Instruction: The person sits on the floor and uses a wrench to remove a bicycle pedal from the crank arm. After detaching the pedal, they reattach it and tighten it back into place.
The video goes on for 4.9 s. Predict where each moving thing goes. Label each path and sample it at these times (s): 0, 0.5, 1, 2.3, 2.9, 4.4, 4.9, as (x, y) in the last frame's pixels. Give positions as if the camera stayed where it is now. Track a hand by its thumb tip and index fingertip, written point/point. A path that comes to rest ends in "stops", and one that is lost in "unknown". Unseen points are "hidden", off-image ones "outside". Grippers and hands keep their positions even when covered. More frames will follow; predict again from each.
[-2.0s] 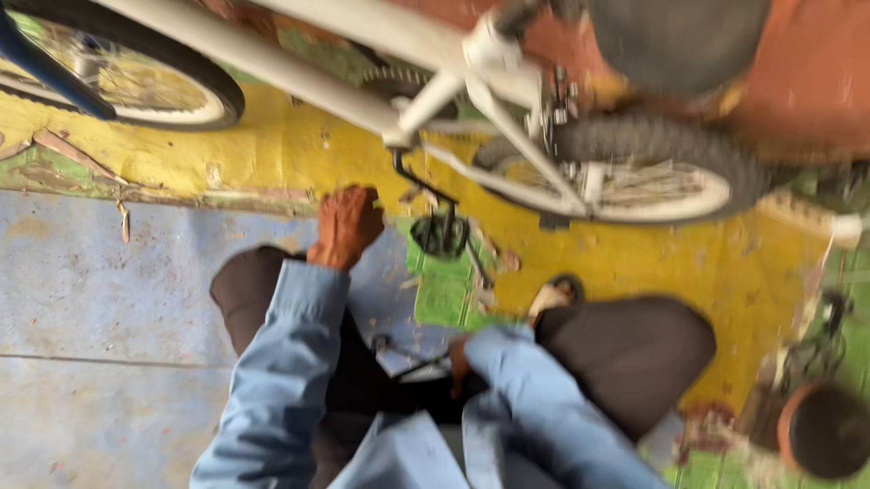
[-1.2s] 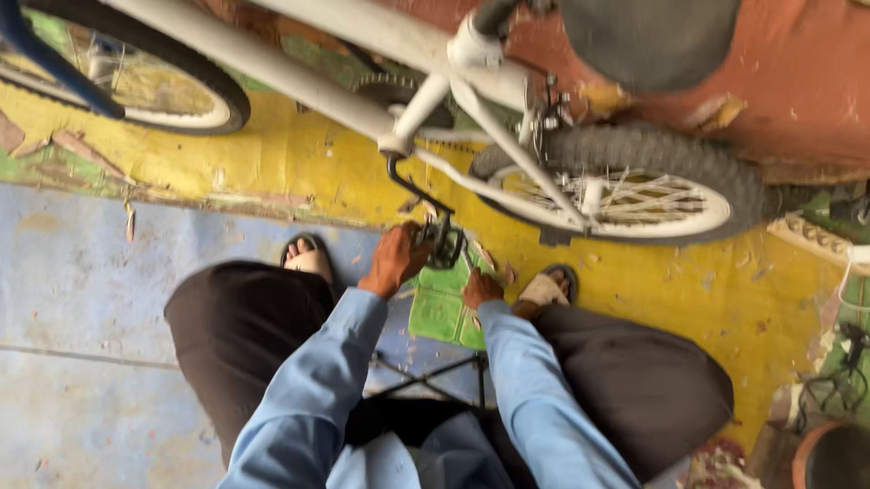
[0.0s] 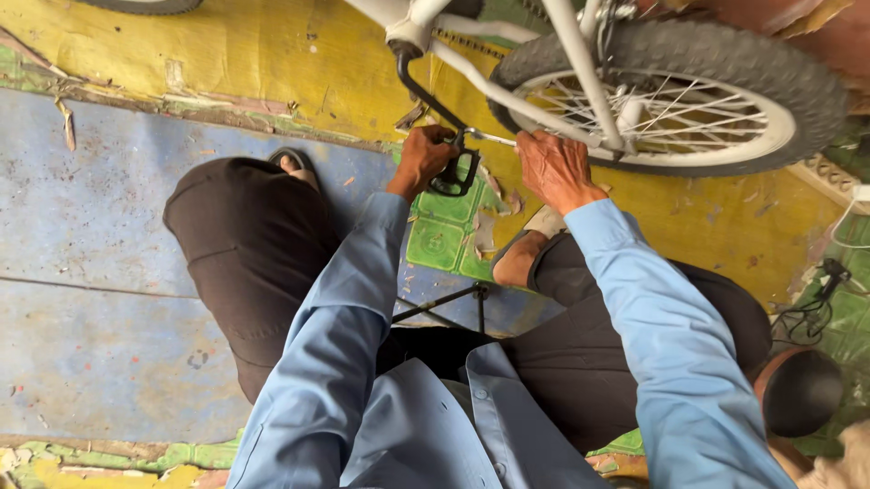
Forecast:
silver wrench: (508, 141) (489, 150) (471, 151) (489, 134) hidden (493, 144) (476, 128)
left hand: (455, 149)/(451, 136) (458, 150)/(454, 136) (463, 162)/(447, 134) (441, 112)/(450, 114) (444, 117)/(450, 117) (436, 123)/(450, 121) (436, 120)/(448, 117)
right hand: (521, 147)/(524, 148) (509, 157)/(512, 157) (485, 166)/(486, 163) (519, 143)/(519, 141) (458, 111)/(464, 118) (522, 165)/(515, 151) (502, 139)/(509, 138)

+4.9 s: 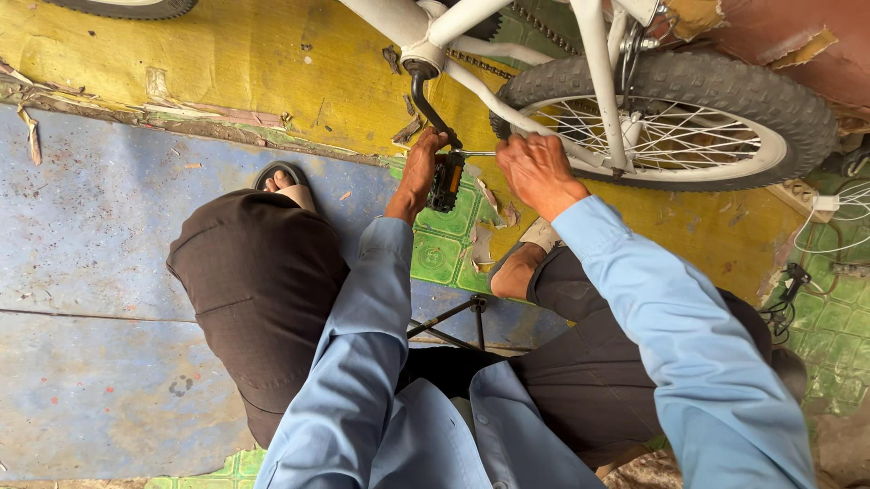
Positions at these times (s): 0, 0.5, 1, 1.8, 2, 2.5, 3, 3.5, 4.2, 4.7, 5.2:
silver wrench: (492, 153) hidden hidden (432, 136) (445, 146) (475, 168) (475, 170) (494, 161) hidden hidden hidden
black bicycle pedal: (444, 181) (442, 193) (441, 197) (440, 202) (439, 204) (440, 184) (438, 182) (440, 181) (441, 169) (440, 176) (443, 188)
left hand: (440, 137)/(450, 133) (433, 134)/(447, 148) (428, 151)/(434, 147) (438, 163)/(437, 153) (446, 162)/(442, 146) (456, 170)/(443, 149) (459, 178)/(443, 151) (464, 178)/(446, 157) (471, 181)/(439, 155) (467, 178)/(431, 167) (459, 176)/(442, 155)
right hand: (506, 158)/(512, 157) (425, 132)/(430, 138) (400, 139)/(404, 133) (399, 142)/(398, 141) (427, 155)/(424, 159) (496, 187)/(490, 176) (498, 191)/(488, 176) (514, 177)/(510, 164) (444, 119)/(446, 123) (423, 123)/(423, 122) (393, 123)/(390, 125)

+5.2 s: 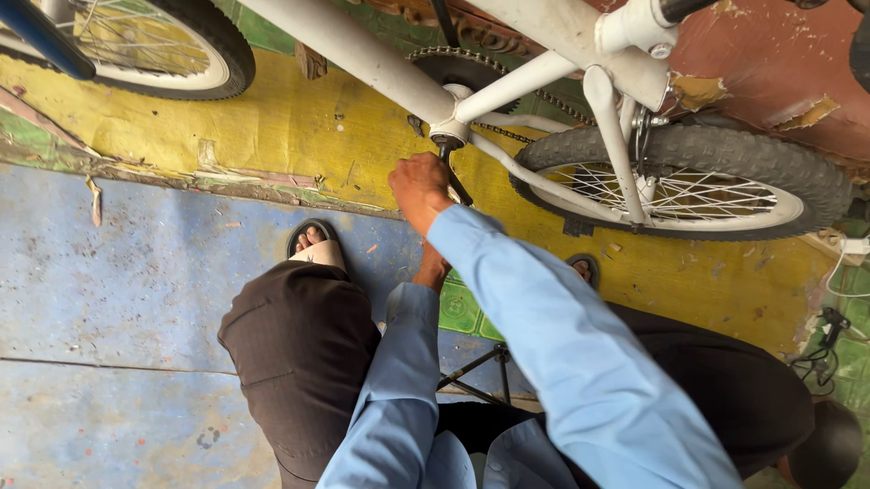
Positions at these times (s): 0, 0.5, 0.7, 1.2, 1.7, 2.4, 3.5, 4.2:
silver wrench: hidden hidden (503, 221) (502, 221) (518, 220) (521, 221) (489, 208) (508, 217)
left hand: (477, 231)/(460, 211) (479, 239)/(460, 207) (471, 238)/(451, 218) (461, 226)/(454, 216) stops
right hand: (414, 186)/(411, 187) (463, 218)/(456, 214) (520, 224)/(516, 221) (525, 234)/(522, 223) (534, 227)/(531, 220) (540, 229)/(535, 220) (508, 219)/(502, 205) (525, 223)/(527, 223)

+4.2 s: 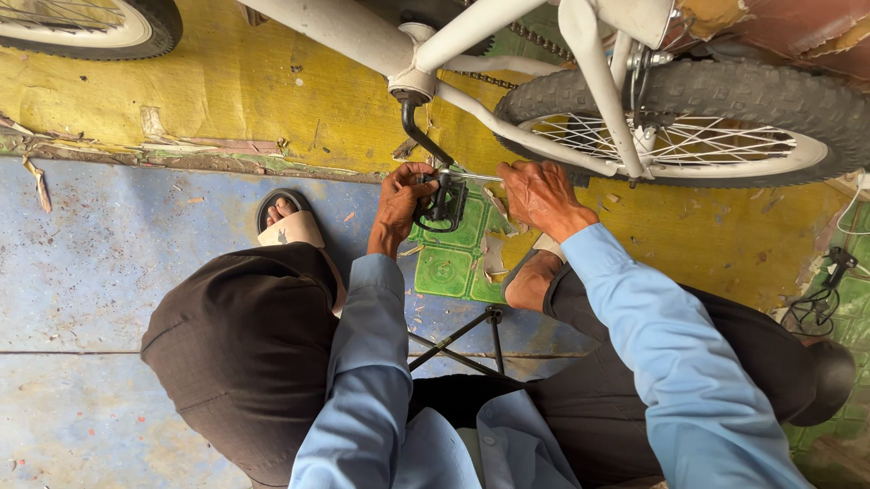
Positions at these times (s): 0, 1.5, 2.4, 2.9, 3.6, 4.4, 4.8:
silver wrench: (489, 178) (495, 184) (428, 144) (386, 119) (441, 171) (467, 187) (482, 188)
left hand: (435, 185)/(430, 172) (432, 191)/(442, 156) (434, 190)/(439, 158) (429, 171)/(426, 174) (432, 189)/(438, 159) stops
right hand: (508, 184)/(511, 183) (520, 194)/(514, 186) (438, 156)/(446, 158) (389, 154)/(390, 149) (456, 167)/(456, 164) (481, 204)/(475, 198) (496, 202)/(496, 199)

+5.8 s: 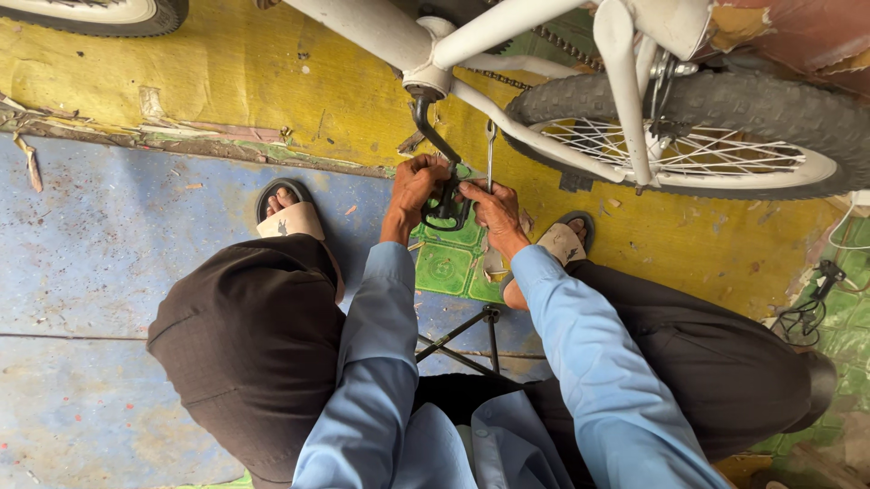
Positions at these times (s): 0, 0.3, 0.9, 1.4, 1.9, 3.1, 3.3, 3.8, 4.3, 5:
silver wrench: (489, 166) (491, 165) (491, 166) (495, 172) (477, 187) (483, 188) (486, 187) (492, 183) (473, 195) (483, 191)
right hand: (463, 187)/(462, 188) (463, 187)/(462, 187) (464, 186)/(464, 187) (465, 186)/(465, 188) (467, 204)/(461, 206) (457, 198)/(460, 200) (456, 197)/(462, 202) (458, 195)/(464, 196) (477, 201)/(467, 208) (457, 197)/(463, 202)

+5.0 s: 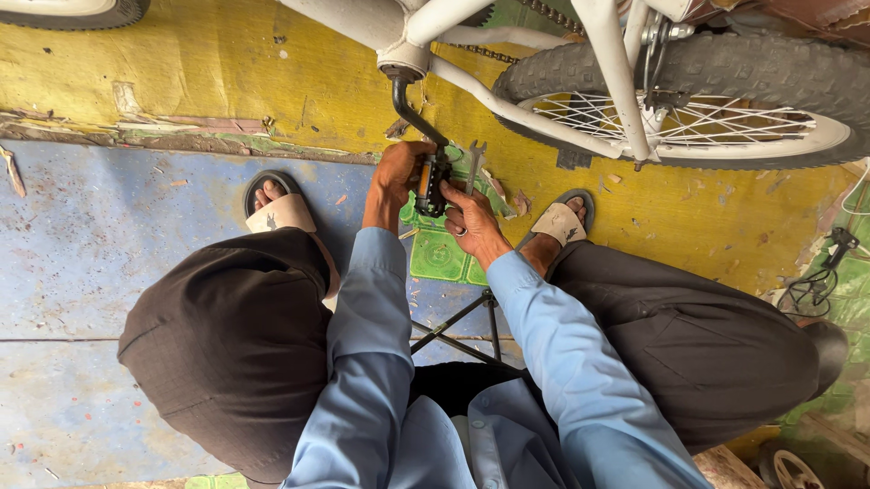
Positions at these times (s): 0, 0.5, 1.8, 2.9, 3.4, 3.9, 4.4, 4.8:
silver wrench: (472, 177) (485, 170) (479, 162) (432, 140) (407, 139) (510, 171) (479, 164) (474, 165)
left hand: (431, 143)/(435, 151) (439, 160)/(440, 157) (442, 161)/(434, 153) (435, 168)/(444, 143) (433, 161)/(433, 145) (435, 163)/(432, 155) stops
right hand: (446, 185)/(453, 189) (442, 183)/(453, 183) (487, 170)/(485, 165) (419, 148)/(430, 147) (414, 155)/(411, 154) (551, 170)/(535, 174) (513, 163)/(500, 170) (500, 160)/(492, 169)

